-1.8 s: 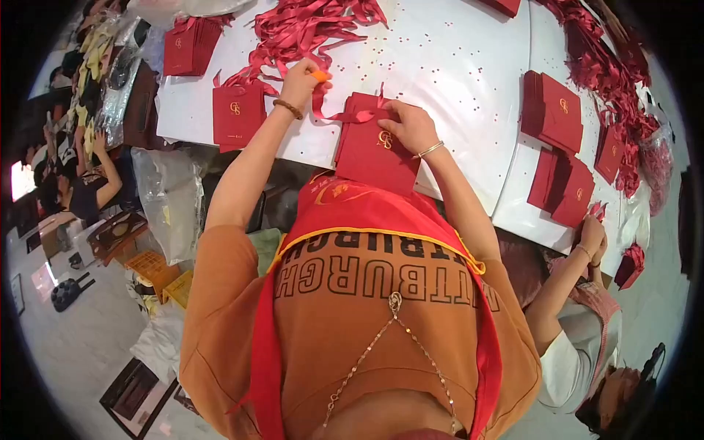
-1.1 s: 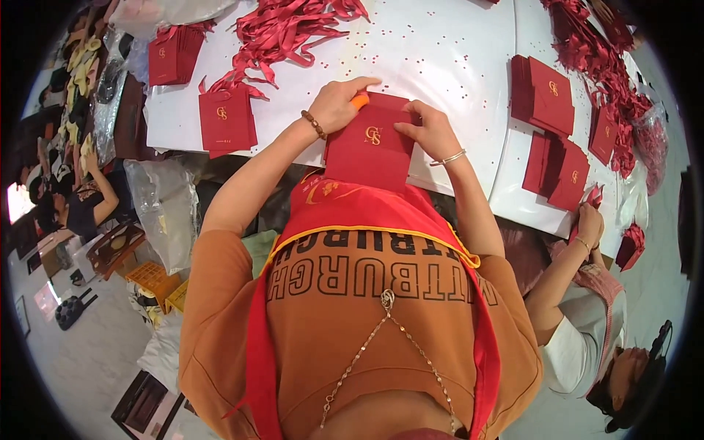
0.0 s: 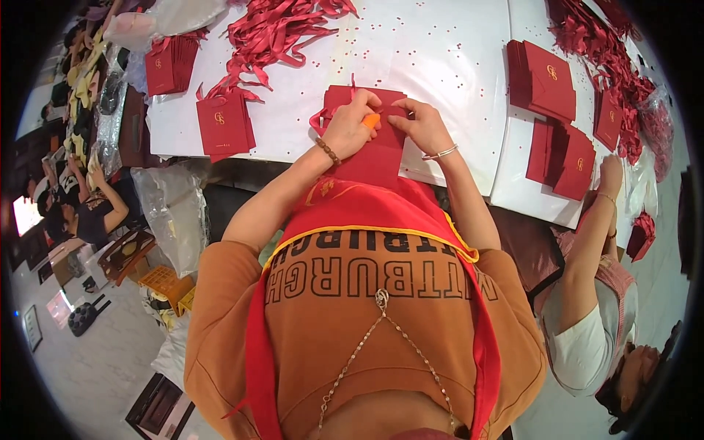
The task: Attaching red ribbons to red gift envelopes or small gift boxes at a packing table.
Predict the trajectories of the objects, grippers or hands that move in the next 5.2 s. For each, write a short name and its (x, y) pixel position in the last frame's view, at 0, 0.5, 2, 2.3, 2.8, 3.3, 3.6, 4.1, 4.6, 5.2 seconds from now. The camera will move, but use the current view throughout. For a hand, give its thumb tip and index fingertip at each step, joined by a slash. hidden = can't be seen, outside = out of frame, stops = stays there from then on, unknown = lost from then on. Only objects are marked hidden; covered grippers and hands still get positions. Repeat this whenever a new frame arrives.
red paper gift bag with gold logo: (367, 143) (365, 143) (349, 140) (349, 139) (337, 140) (374, 116) (366, 124) (362, 126) (363, 128) (361, 135)
red satin ribbon: (318, 119) (316, 117) (344, 134) (342, 134) (350, 66) (364, 55) (385, 75) (384, 75) (386, 73) (376, 77)
red satin ribbon: hidden hidden hidden hidden hidden hidden (288, 58) (282, 79) (279, 77) (282, 93)
left hand: (377, 118)/(377, 109) (375, 118)/(379, 104) (367, 68)/(365, 74) (359, 58)/(360, 69) (348, 22)/(351, 37) (353, 81)/(353, 77) (324, 41)/(316, 35) (304, 99)/(301, 92) (310, 88)/(306, 87) (342, 107)/(344, 102)
right hand: (391, 119)/(393, 109) (391, 119)/(390, 107) (378, 119)/(379, 108) (378, 119)/(380, 107) (377, 127)/(379, 118) (427, 85)/(424, 80) (402, 104)/(406, 98) (371, 101)/(372, 93) (367, 100)/(368, 87) (357, 112)/(360, 93)

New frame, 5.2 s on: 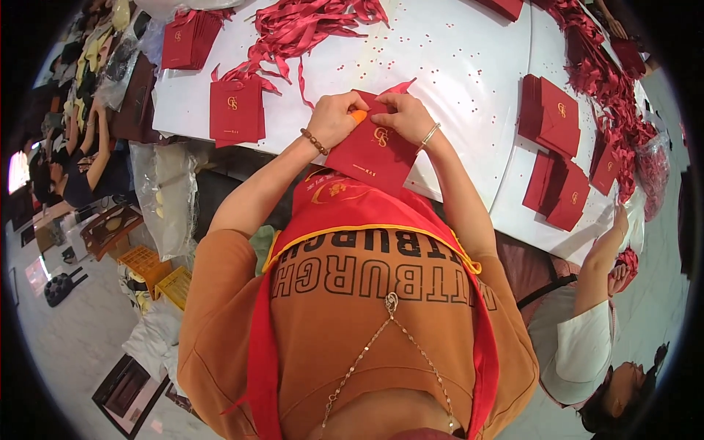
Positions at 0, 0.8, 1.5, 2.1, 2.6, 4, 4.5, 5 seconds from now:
red satin ribbon: (304, 88) (305, 87) (328, 120) (336, 111) (340, 120) (374, 127) (364, 164) (368, 172)
left hand: (361, 112)/(363, 108) (365, 113)/(361, 104) (364, 107)/(362, 110) (315, 73)/(301, 77) (331, 73)/(318, 72) (394, 126)/(393, 120) stops
right hand: (374, 120)/(379, 102) (372, 119)/(371, 106) (369, 122)/(370, 113) (372, 118)/(377, 107) (372, 119)/(377, 107) (406, 132)/(407, 122) stops

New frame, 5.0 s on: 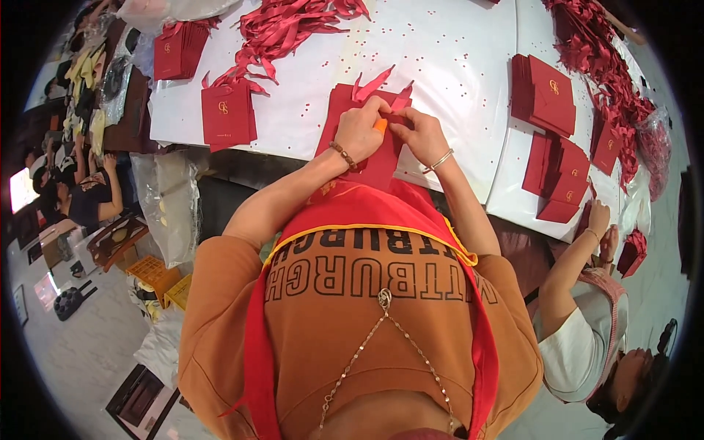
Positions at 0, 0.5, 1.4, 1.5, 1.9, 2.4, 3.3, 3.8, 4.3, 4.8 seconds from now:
red paper gift bag with gold logo: (361, 148) (357, 147) (349, 141) (349, 141) (347, 141) (341, 137) (226, 118) (239, 103) (250, 94) (243, 106)
red paper gift bag with gold logo: hidden hidden hidden hidden hidden (398, 105) (398, 105) (359, 125) stops
red satin ribbon: (375, 81) (369, 85) (361, 89) (360, 89) (376, 94) (352, 70) hidden hidden hidden hidden
red satin ribbon: (359, 165) (355, 161) (353, 135) (353, 134) (352, 133) (343, 103) (215, 94) hidden hidden hidden
left hand: (379, 119)/(385, 111) (377, 121)/(379, 102) (349, 67)/(347, 67) (348, 81)/(346, 78) (370, 78)/(372, 78) (346, 38)/(344, 46) (214, 102)/(201, 98) (243, 73)/(245, 62) (237, 78)/(221, 74) (228, 103)/(216, 97)
right hand: (394, 124)/(396, 114) (388, 130)/(387, 121) (382, 124)/(383, 117) (383, 124)/(385, 115) (381, 123)/(381, 110) (367, 129)/(369, 99) (353, 102)/(351, 96) (378, 101)/(376, 95) (333, 104)/(329, 96) (251, 110)/(264, 84)

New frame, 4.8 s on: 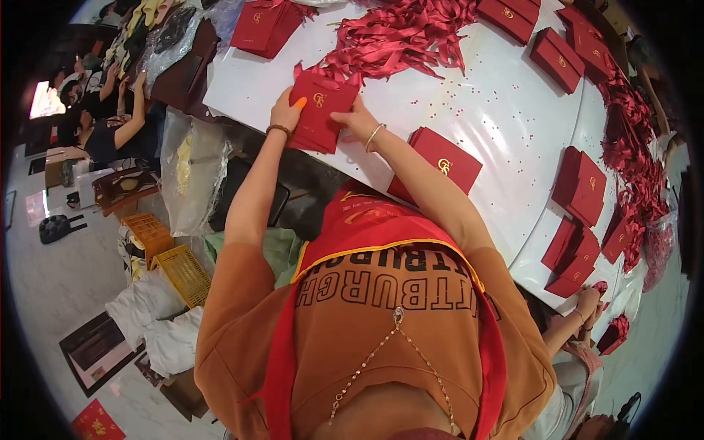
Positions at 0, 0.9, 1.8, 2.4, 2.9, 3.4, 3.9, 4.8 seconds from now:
red paper gift bag with gold logo: (440, 170) (440, 170) (438, 174) (438, 180) (439, 183) (439, 187) (442, 188) (441, 181)
red satin ribbon: hidden (367, 64) (362, 100) (373, 113) (375, 121) (379, 123) (403, 146) (404, 153)
left hand: (303, 98)/(291, 87) (397, 52)/(398, 47) (429, 112)/(425, 105) (423, 145)/(426, 142) (432, 149)/(433, 144) (436, 152)/(436, 147) (434, 143)/(426, 140) (385, 135)/(404, 125)
right hand: (330, 116)/(347, 95) (428, 130)/(429, 119) (432, 153)/(446, 135) (436, 156)/(443, 141) (437, 158)/(439, 143) (439, 162)/(438, 147) (439, 165)/(449, 161) (442, 156)/(448, 147)

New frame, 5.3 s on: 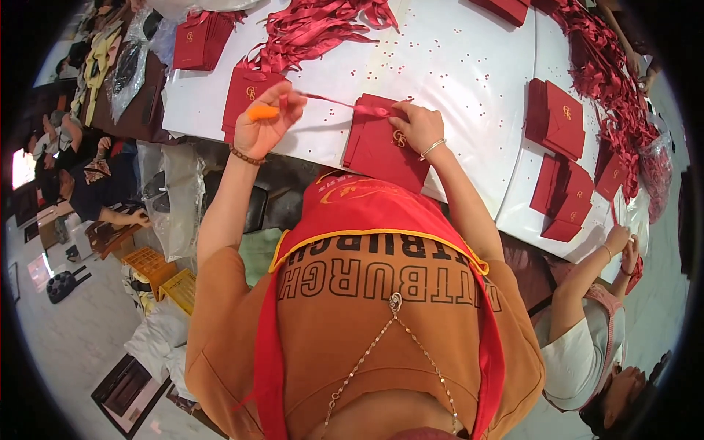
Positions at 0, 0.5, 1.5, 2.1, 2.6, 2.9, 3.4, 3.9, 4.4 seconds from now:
red satin ribbon: (339, 103) (336, 85) (372, 98) (383, 103) (388, 125) (390, 122) (387, 141) (397, 142) (395, 145)
left hand: (275, 105)/(289, 82) (272, 50)/(286, 41) (401, 117)/(404, 108) (399, 123)/(398, 120) (397, 129)/(402, 118) (401, 127)/(404, 117) (397, 127)/(403, 117) (406, 128)/(405, 112) (392, 111)/(395, 106)
right hand: (392, 118)/(397, 108) (388, 121)/(390, 110) (416, 128)/(417, 123) (410, 131)/(411, 117) (410, 132)/(410, 116) (412, 131)/(414, 117) (410, 129)/(413, 119) stops

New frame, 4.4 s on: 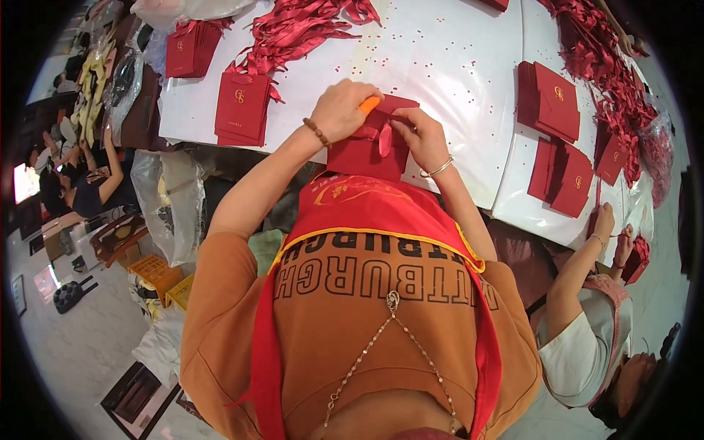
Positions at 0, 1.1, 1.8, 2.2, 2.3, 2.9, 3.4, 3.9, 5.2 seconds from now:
red paper gift bag with gold logo: (367, 145) (363, 145) (355, 137) (352, 122) (363, 119) (376, 136) (378, 135) (381, 142) (379, 146)
red satin ribbon: (381, 136) (362, 140) (369, 71) (381, 71) (406, 54) (363, 80) (377, 79) (384, 80) (386, 86)
red satin ribbon: hidden hidden hidden hidden hidden (338, 35) (333, 37) (323, 73) (336, 77)
left hand: (375, 103)/(379, 98) (379, 111)/(380, 111) (351, 34)/(362, 34) (362, 82)/(370, 67) (382, 104)/(393, 91) (357, 54)/(357, 45) (347, 78)/(348, 75) (314, 78)/(320, 69) (363, 112)/(365, 96)
right hand: (396, 124)/(396, 114) (391, 124)/(390, 115) (391, 129)/(391, 120) (402, 124)/(405, 115) (403, 119)/(407, 108) (390, 120)/(392, 118) (380, 111)/(380, 101) (379, 117)/(384, 104) (379, 119)/(374, 104)

